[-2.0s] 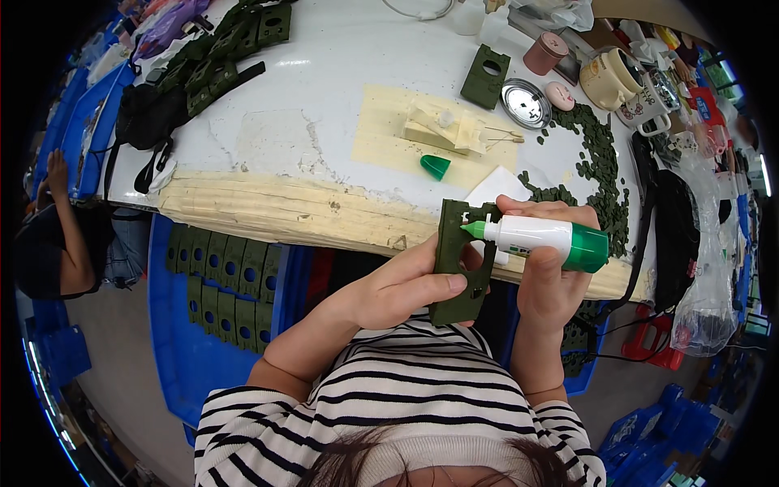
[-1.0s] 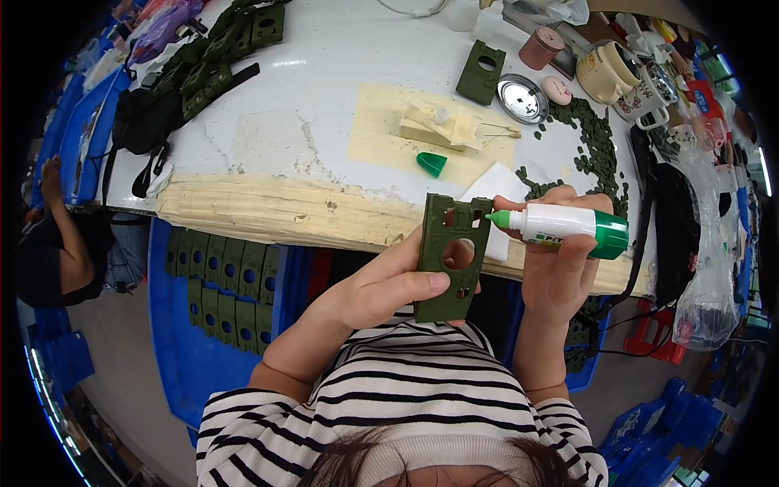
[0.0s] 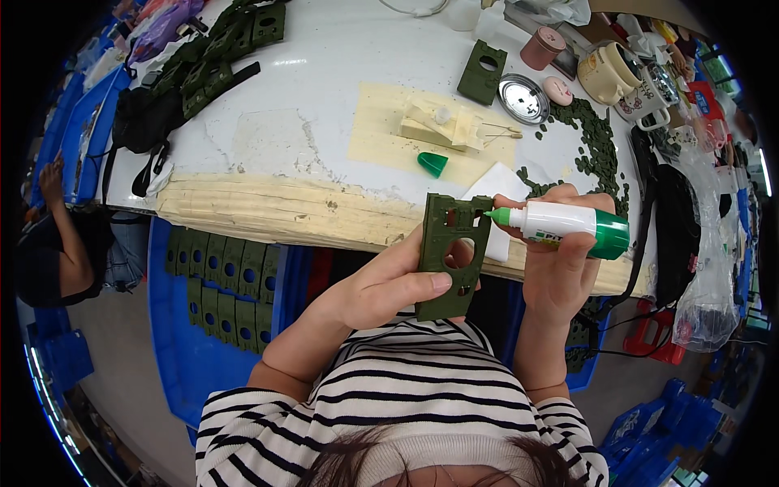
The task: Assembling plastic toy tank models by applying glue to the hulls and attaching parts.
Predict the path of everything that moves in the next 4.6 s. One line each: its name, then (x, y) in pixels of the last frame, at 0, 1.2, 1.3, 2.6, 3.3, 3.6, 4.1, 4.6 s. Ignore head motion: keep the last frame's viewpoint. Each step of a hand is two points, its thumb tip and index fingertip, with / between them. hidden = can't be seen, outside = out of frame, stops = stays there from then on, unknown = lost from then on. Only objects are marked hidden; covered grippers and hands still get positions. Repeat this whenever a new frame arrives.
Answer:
white and green glue bottle: (562, 226) (562, 229) (568, 226) (577, 237) (575, 246) (569, 248) (565, 243) (562, 247)
green plastic tank hull: (453, 257) (450, 252) (446, 250) (338, 133) stops
green plastic tank hull: (208, 86) (208, 86) (208, 86) (218, 80) (212, 74) (214, 63) (219, 86) (234, 160)
left hand: (443, 277)/(469, 227) (442, 268)/(467, 216) (438, 263)/(462, 212) (235, 84)/(220, 65) (236, 81)/(202, 65) (228, 79)/(204, 66) (238, 112)/(219, 98) (275, 31)/(242, 13)
right hand: (588, 242)/(552, 206) (587, 245)/(562, 207) (601, 242)/(570, 205) (607, 248)/(574, 218) (601, 255)/(572, 226) (592, 260)/(565, 230) (591, 254)/(566, 222) (586, 259)/(562, 227)

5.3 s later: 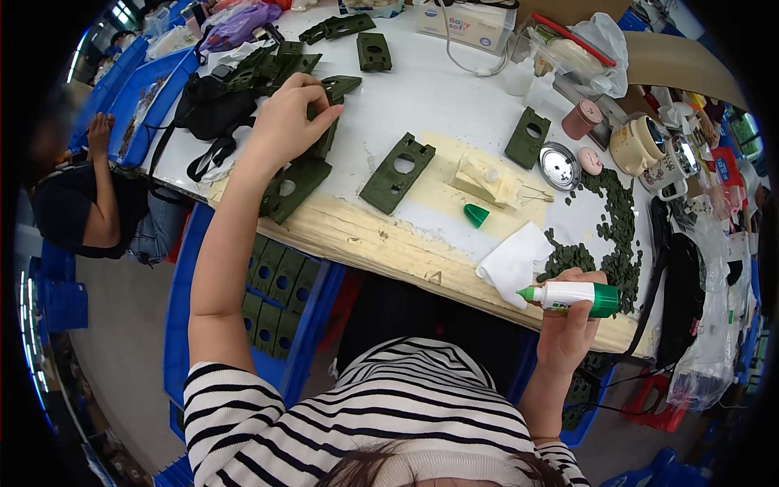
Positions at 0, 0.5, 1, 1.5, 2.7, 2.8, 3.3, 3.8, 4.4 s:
green plastic tank hull: (336, 88) (359, 74) (359, 74) (359, 74) (485, 262) (497, 262) (480, 272) (487, 288) hidden
green plastic tank hull: (324, 136) (329, 126) (336, 114) stops
left hand: (335, 109)/(318, 104) (394, 205)/(388, 174) outside outside (449, 292)/(461, 230) (464, 298)/(469, 211) (481, 317)/(479, 239) (484, 332)/(488, 259) unknown
right hand: (587, 305)/(574, 282) (601, 303)/(586, 280) (599, 304)/(582, 279) (599, 303)/(581, 278) (597, 317)/(558, 278) (597, 319)/(560, 280) (600, 319)/(571, 273) (580, 315)/(566, 275) (577, 314)/(565, 275)

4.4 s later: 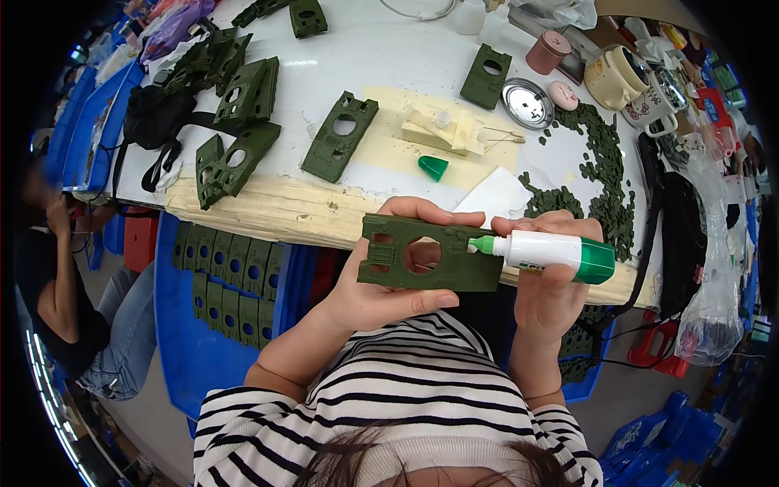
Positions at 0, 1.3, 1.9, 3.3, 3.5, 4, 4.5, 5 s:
white and green glue bottle: (547, 252) (548, 256) (545, 252) (532, 250) (532, 250) (534, 250) (530, 255) (529, 255)
green plastic tank hull: hidden (432, 247) (428, 246) (455, 287) (454, 288) stops
right hand: (561, 277)/(544, 227) (564, 281)/(548, 227) (560, 280)/(545, 224) (541, 273)/(527, 226) (538, 273)/(524, 225) (546, 273)/(531, 223) (531, 283)/(528, 229) (531, 285)/(528, 228)

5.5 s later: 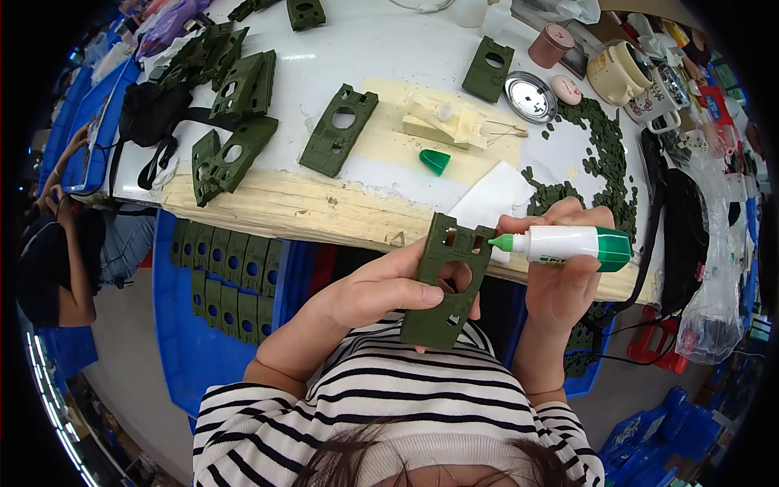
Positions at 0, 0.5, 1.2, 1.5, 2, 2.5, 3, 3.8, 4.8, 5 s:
white and green glue bottle: (565, 245) (578, 235) (558, 243) (557, 242) (556, 244) (555, 244) (562, 243) (551, 253) (562, 248) (566, 249)
green plastic tank hull: (447, 281) (444, 275) (441, 277) (441, 277) (441, 277) (441, 276) (442, 275) (436, 275) (283, 127) (292, 120)
left hand: (440, 293)/(476, 254) (440, 293)/(467, 254) (437, 296)/(466, 251) (437, 295)/(466, 252) (435, 292)/(464, 248) (435, 292)/(465, 251) (436, 288)/(468, 250) (429, 286)/(462, 251) (274, 115)/(273, 92) (282, 112)/(280, 93)
right hand: (591, 267)/(555, 220) (612, 254)/(573, 208) (555, 256)/(541, 216) (555, 258)/(537, 217) (551, 260)/(540, 217) (551, 259)/(538, 216) (556, 260)/(542, 217) (531, 273)/(539, 222) (571, 263)/(550, 224) (571, 263)/(550, 226)

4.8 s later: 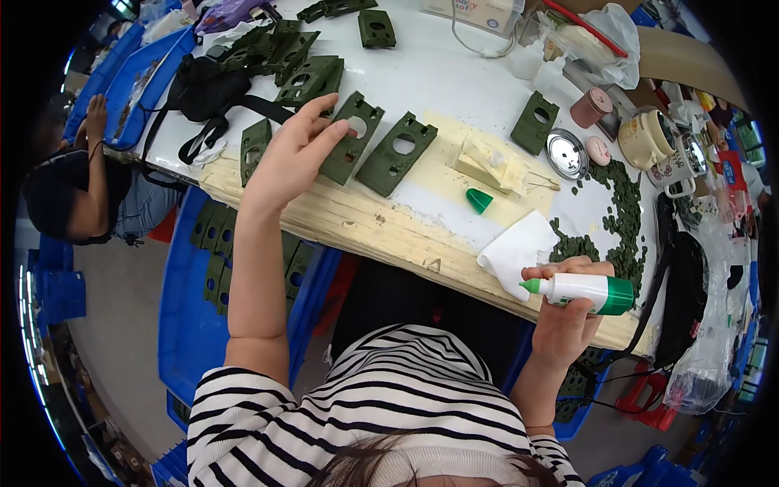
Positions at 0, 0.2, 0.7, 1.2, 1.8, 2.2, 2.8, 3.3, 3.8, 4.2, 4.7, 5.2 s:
white and green glue bottle: (581, 292) (583, 294) (574, 296) (575, 295) (572, 299) (569, 286) (571, 281) (571, 281) (571, 279) (569, 279) stops
green plastic tank hull: (349, 138) (355, 133) (369, 148) stops
green plastic tank hull: (303, 80) (303, 80) (300, 76) (327, 69) (467, 248) (476, 268) stops
left hand: (342, 124)/(341, 101) (346, 123)/(345, 104) (309, 71)/(289, 82) (333, 105)/(312, 53) (465, 284)/(453, 220) (470, 301)/(470, 201) (478, 310)/(488, 239) (477, 310)/(490, 242) unknown
right hand: (587, 305)/(572, 271) (587, 305)/(571, 273) (575, 310)/(566, 275) (577, 312)/(564, 274) (576, 318)/(555, 273) (583, 300)/(554, 268) (572, 290)/(565, 259) (571, 287)/(565, 259) (564, 283)/(564, 256) (562, 283)/(565, 257) (571, 292)/(565, 259) (559, 290)/(562, 259)

